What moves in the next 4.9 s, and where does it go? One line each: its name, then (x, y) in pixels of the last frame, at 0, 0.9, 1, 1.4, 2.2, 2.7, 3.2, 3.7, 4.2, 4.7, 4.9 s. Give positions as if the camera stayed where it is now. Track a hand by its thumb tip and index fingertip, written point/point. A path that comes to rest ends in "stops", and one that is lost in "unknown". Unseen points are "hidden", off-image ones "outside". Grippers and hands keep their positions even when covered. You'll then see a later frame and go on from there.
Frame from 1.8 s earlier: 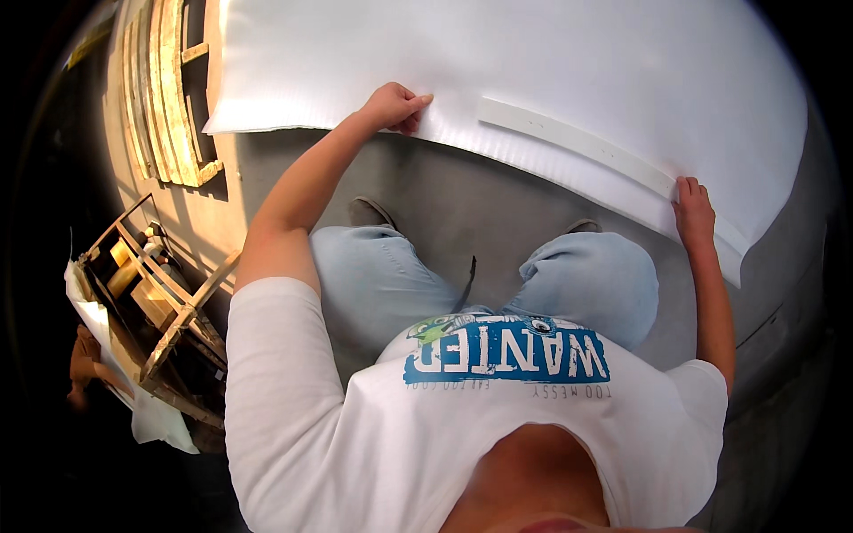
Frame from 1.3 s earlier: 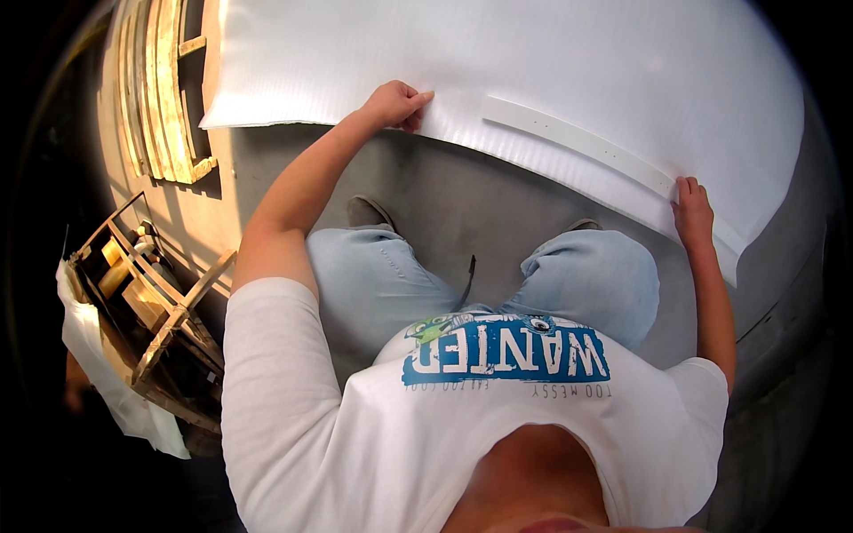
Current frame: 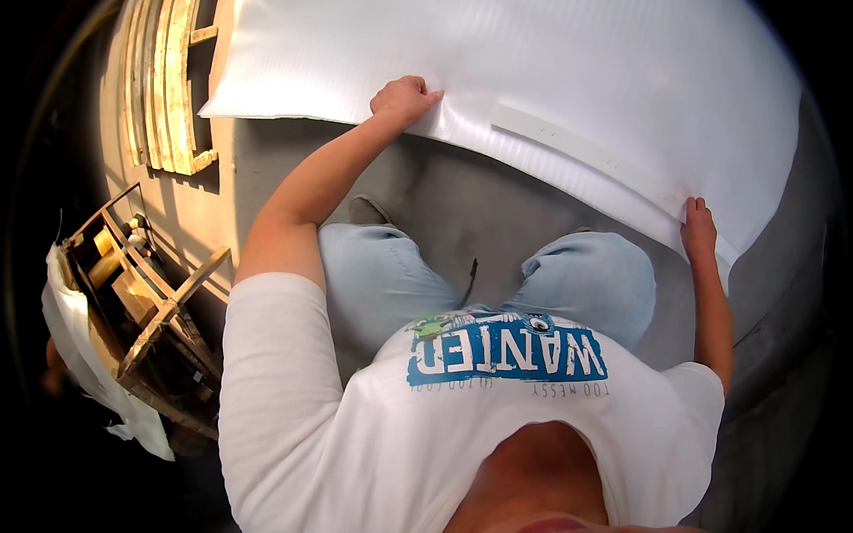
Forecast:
long white strip of board: (593, 157) (478, 20) (463, 9) (462, 11) (452, 2) outside outside outside outside outside outside
left hand: (441, 95)/(420, 100) (457, 92)/(445, 98) (458, 92)/(446, 98) (465, 95)/(453, 100) (464, 92)/(444, 99) (472, 90)/(435, 81) (479, 86)/(440, 74) (490, 90)/(451, 75) (494, 93)/(458, 77) (499, 96)/(463, 82) (491, 100)/(459, 82)
right hand: (689, 224)/(689, 203) outside outside outside outside outside outside outside outside outside outside

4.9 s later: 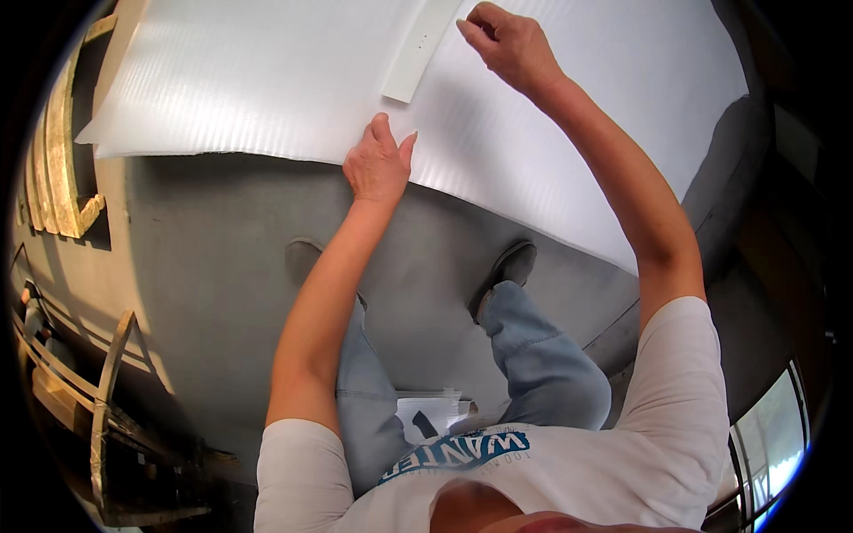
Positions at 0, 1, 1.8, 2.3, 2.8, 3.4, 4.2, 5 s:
left hand: (410, 140)/(384, 122) (403, 453)/(344, 441) (331, 451)/(363, 435) (340, 462)/(348, 461) (285, 466)/(292, 455) (261, 447)/(266, 439) (167, 508)/(169, 510) (161, 497)/(164, 496)
right hand: (464, 27)/(472, 30) (518, 392)/(518, 378) (440, 487)/(442, 480) (445, 458)/(443, 449) (327, 456)/(332, 449) (172, 527)/(169, 520) (120, 497)/(116, 492) (115, 485)/(109, 479)

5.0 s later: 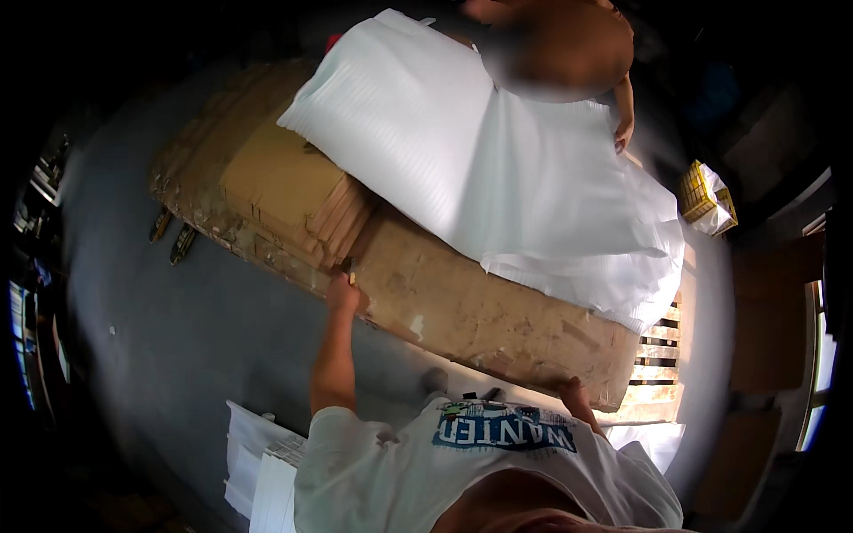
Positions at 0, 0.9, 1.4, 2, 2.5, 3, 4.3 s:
yellow-handled utility knife: (352, 274) (571, 401) (584, 518) (605, 526) (628, 530) outside (638, 502)
left hand: (356, 281)/(349, 281) (538, 403)/(533, 408) (579, 469)/(573, 467) (612, 471)/(612, 456) (657, 473)/(656, 468) (655, 492)/(657, 481) (634, 457)/(633, 455)
right hand: (561, 385)/(569, 386) (549, 400)/(537, 403) (567, 510)/(559, 509) (586, 523)/(577, 525) (614, 528)/(607, 529) outside (627, 500)/(626, 497)

